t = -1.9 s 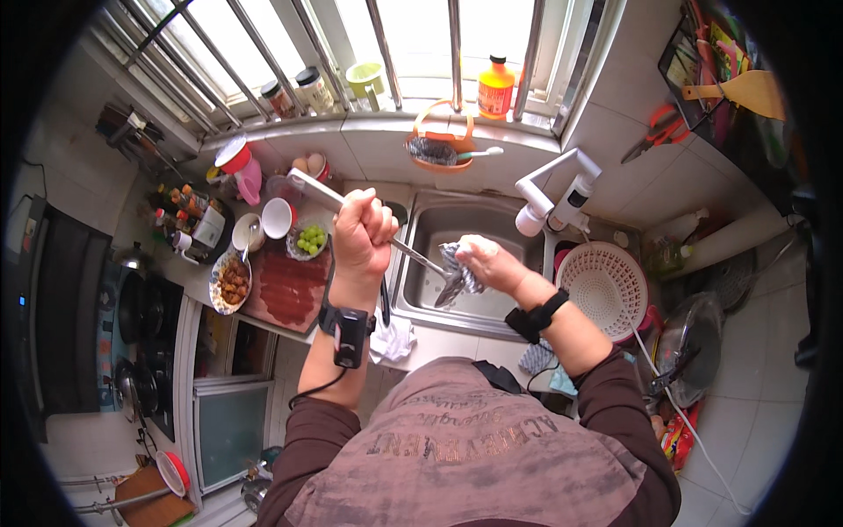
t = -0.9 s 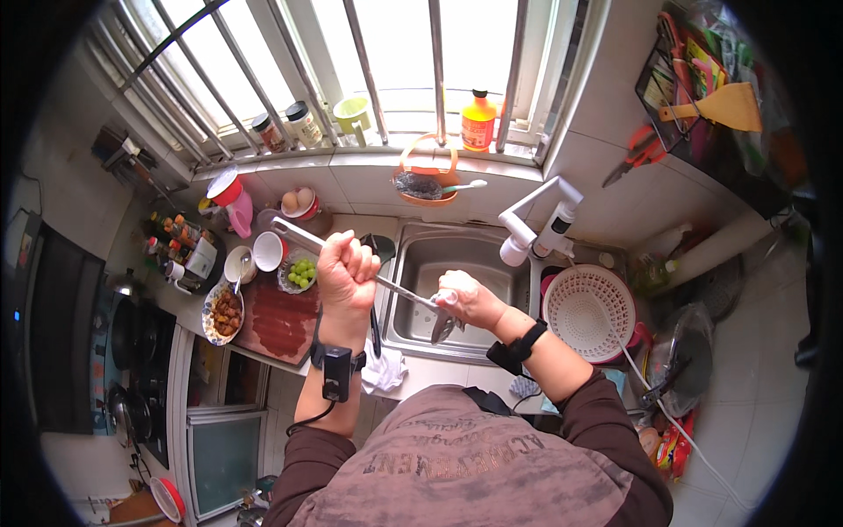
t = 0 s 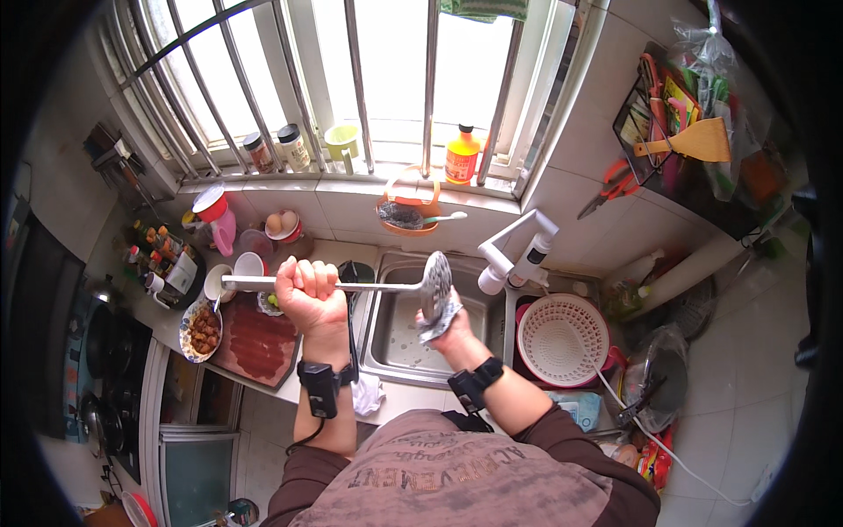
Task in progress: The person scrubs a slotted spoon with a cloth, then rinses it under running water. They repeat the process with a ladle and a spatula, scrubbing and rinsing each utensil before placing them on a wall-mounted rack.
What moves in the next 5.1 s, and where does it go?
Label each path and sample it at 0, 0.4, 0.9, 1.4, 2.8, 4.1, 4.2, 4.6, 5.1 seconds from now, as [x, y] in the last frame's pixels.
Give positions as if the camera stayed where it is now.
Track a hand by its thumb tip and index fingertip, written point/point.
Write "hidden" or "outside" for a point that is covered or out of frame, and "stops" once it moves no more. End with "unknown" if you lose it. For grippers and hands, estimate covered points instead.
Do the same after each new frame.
steel slotted spoon: [369, 286] [411, 311] [408, 332] [411, 317] [399, 346] [403, 350] [405, 356] [399, 363] [405, 329]
gray striped dishcloth: [440, 318] [458, 299] [453, 302] [441, 286] [411, 291] hidden hidden [451, 317] [429, 289]
left hand: [291, 259]/[297, 287] [388, 348]/[395, 331] [392, 359]/[397, 360] [401, 363]/[393, 364] [389, 395]/[385, 394] [384, 385]/[381, 375] [382, 390]/[380, 378] [369, 395]/[365, 385] [392, 361]/[386, 354]
right hand: [455, 281]/[434, 282] [466, 273]/[456, 282] [467, 270]/[449, 276] [463, 256]/[441, 258] [415, 288]/[415, 270] [416, 325]/[424, 323] [420, 318]/[434, 318] [444, 273]/[445, 293] [453, 264]/[428, 268]

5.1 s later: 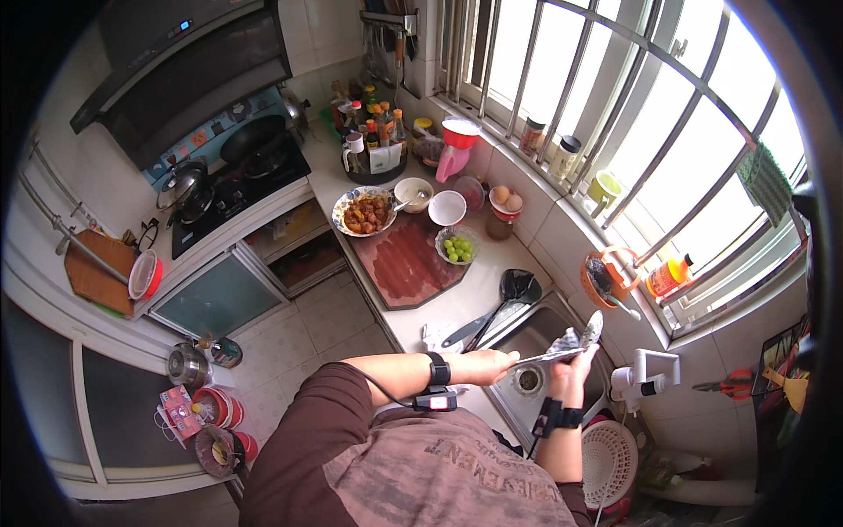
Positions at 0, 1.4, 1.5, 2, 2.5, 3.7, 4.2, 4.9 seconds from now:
steel slotted spoon: [537, 358] [518, 355] [525, 360] [517, 370] [513, 378] [524, 350] [526, 327] [535, 338]
gray striped dishcloth: [566, 345] [582, 319] [578, 328] [571, 350] [564, 370] [578, 346] [583, 367] [596, 343]
left hand: [506, 372]/[506, 364] [486, 379]/[486, 369] [487, 382]/[488, 372] [487, 385]/[493, 375] [466, 388]/[474, 379] [485, 368]/[489, 356] [496, 347]/[479, 352] [519, 357]/[518, 366]
right hand: [597, 343]/[580, 330] [561, 332]/[576, 313] [578, 326]/[590, 310] [544, 356]/[559, 366] [571, 333]/[566, 350] [603, 331]/[585, 322] [609, 345]/[596, 347] [602, 341]/[601, 331]

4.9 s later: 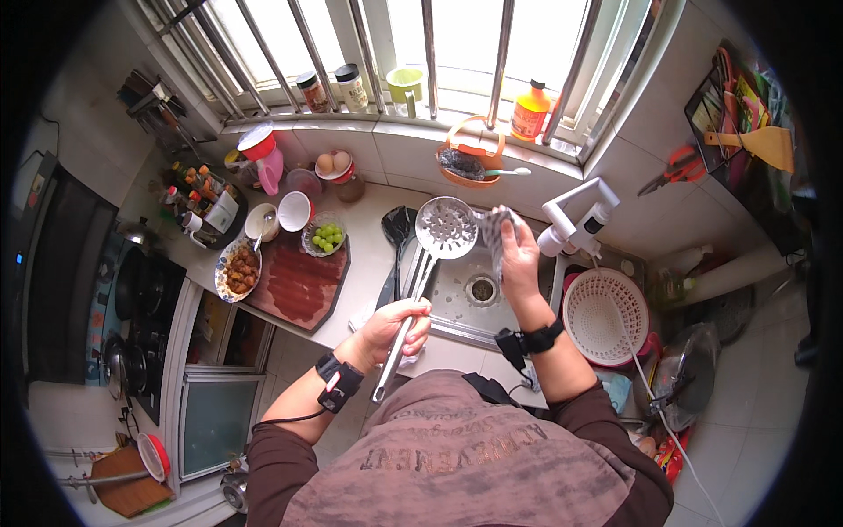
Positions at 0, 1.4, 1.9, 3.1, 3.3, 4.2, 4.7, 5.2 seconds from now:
steel slotted spoon: [424, 277] [446, 297] [496, 301] [529, 319] [531, 319] [526, 312] [528, 308] [523, 296]
gray striped dishcloth: [497, 229] [548, 322] [537, 359] hidden hidden [536, 375] stops
green ladle: [396, 261] [396, 261] [396, 261] [396, 261] [396, 261] [396, 261] [402, 253] [427, 257]
black spatula: [398, 260] [398, 260] [398, 260] [398, 260] [398, 260] [398, 260] [396, 254] [421, 254]
left hand: [422, 304]/[427, 314] [436, 316]/[437, 328] [475, 318]/[481, 327] [535, 340]/[533, 359] [533, 342]/[521, 362] [407, 266]/[393, 263] [405, 265]/[397, 266] [433, 268]/[429, 272]
right hand: [501, 224]/[494, 214] [552, 314]/[550, 315] [535, 355]/[544, 343] [528, 325]/[520, 332] [530, 322]/[525, 330] [525, 318]/[522, 328] [527, 315]/[523, 325] [519, 303]/[516, 312]

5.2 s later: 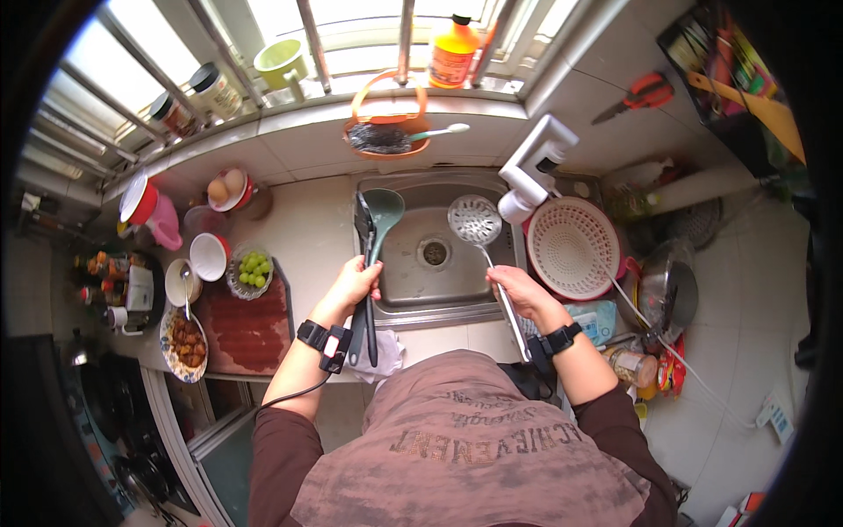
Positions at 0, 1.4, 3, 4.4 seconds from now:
steel slotted spoon: [489, 261] [498, 277] [482, 284] [484, 284]
green ladle: [373, 258] [489, 226] [477, 235] [480, 224]
black spatula: [366, 261] [493, 244] [478, 257] [489, 257]
left hand: [381, 263]/[378, 268] [497, 240]/[493, 239] [485, 247]/[485, 245] [486, 233]/[485, 245]
right hand: [488, 270]/[487, 280] [545, 207]/[538, 208] [505, 266]/[488, 266] [508, 296]/[506, 279]

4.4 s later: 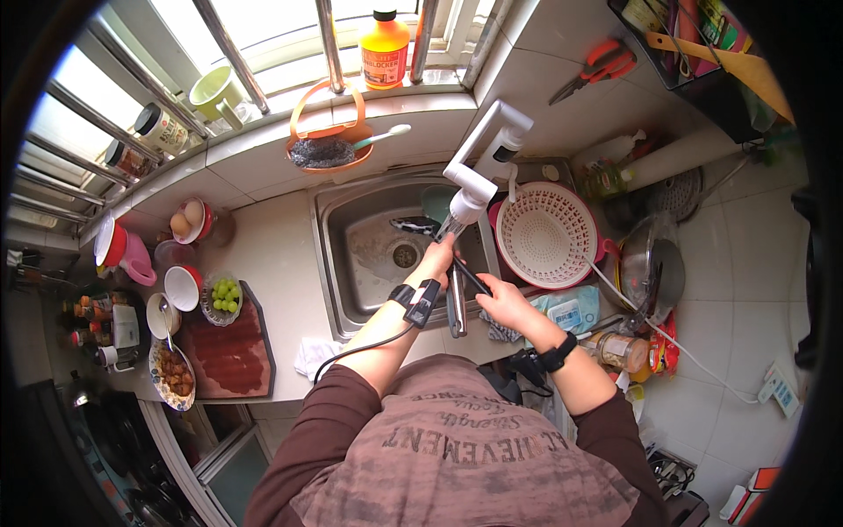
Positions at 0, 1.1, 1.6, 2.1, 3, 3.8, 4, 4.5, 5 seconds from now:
steel slotted spoon: [454, 283] [478, 284] [468, 272] [451, 277] [435, 286] [442, 287] [442, 287] [430, 294] [417, 295]
green ladle: [441, 224] [460, 251] [448, 254] [431, 255] [417, 245] [426, 248] [432, 246] [425, 244] [420, 243]
black spatula: [452, 258] [471, 259] [467, 256] [459, 274] [434, 260] [439, 264] [442, 269] [434, 272] [425, 271]
left hand: [451, 231]/[452, 243] [471, 223]/[476, 236] [463, 237]/[468, 237] [456, 251]/[465, 253] [441, 246]/[437, 245] [451, 250]/[449, 251] [456, 253]/[453, 255] [451, 262]/[447, 262] [441, 263]/[437, 261]
right hand: [478, 295]/[475, 277] [504, 305]/[502, 306] [504, 286]/[491, 306] [460, 241]/[465, 230] [449, 231]/[447, 223] [444, 212]/[455, 193] [446, 218]/[461, 191] [434, 223]/[451, 207] [436, 200]/[433, 196]

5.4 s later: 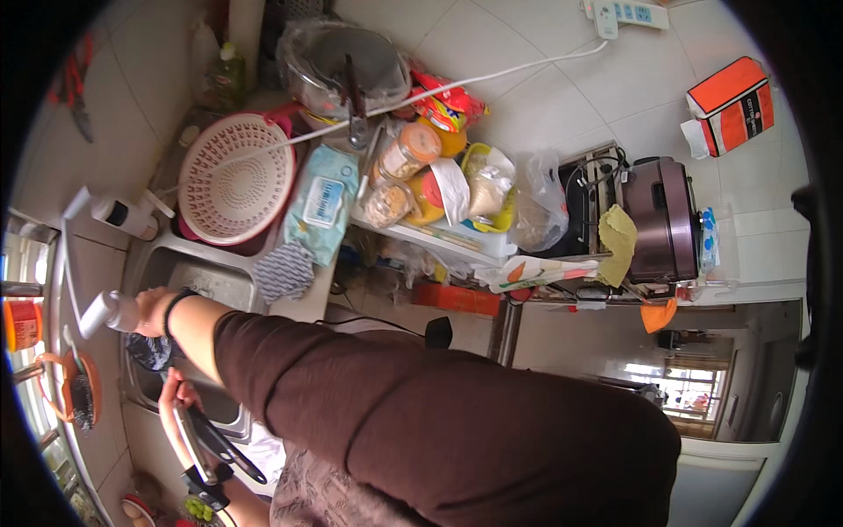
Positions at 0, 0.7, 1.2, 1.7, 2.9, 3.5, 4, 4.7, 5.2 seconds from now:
steel slotted spoon: [182, 415] [215, 383] [210, 350] [210, 341] [207, 311] [201, 307] [198, 323] [179, 348] [176, 353]
green ladle: [198, 422] [150, 342] [163, 336] [169, 327] [166, 321] [163, 319] [163, 321] [177, 345] [174, 348]
black spatula: [178, 389] [198, 353] [195, 336] [193, 324] [185, 302] [185, 299] [174, 306] [148, 338] [149, 346]
left hand: [168, 369]/[177, 377] [191, 341]/[194, 342] [188, 321]/[188, 320] [181, 314]/[182, 308] [168, 300]/[175, 288] [160, 295]/[160, 304] [162, 300]/[164, 298] [140, 342]/[141, 333] [141, 351]/[142, 341]
right hand: [134, 330]/[139, 317] [151, 309]/[148, 293] [148, 311]/[142, 281] [162, 301]/[150, 264] [156, 283]/[153, 282] [177, 302]/[186, 306] [173, 293]/[189, 302] [158, 314]/[170, 306] [167, 301]/[181, 299]

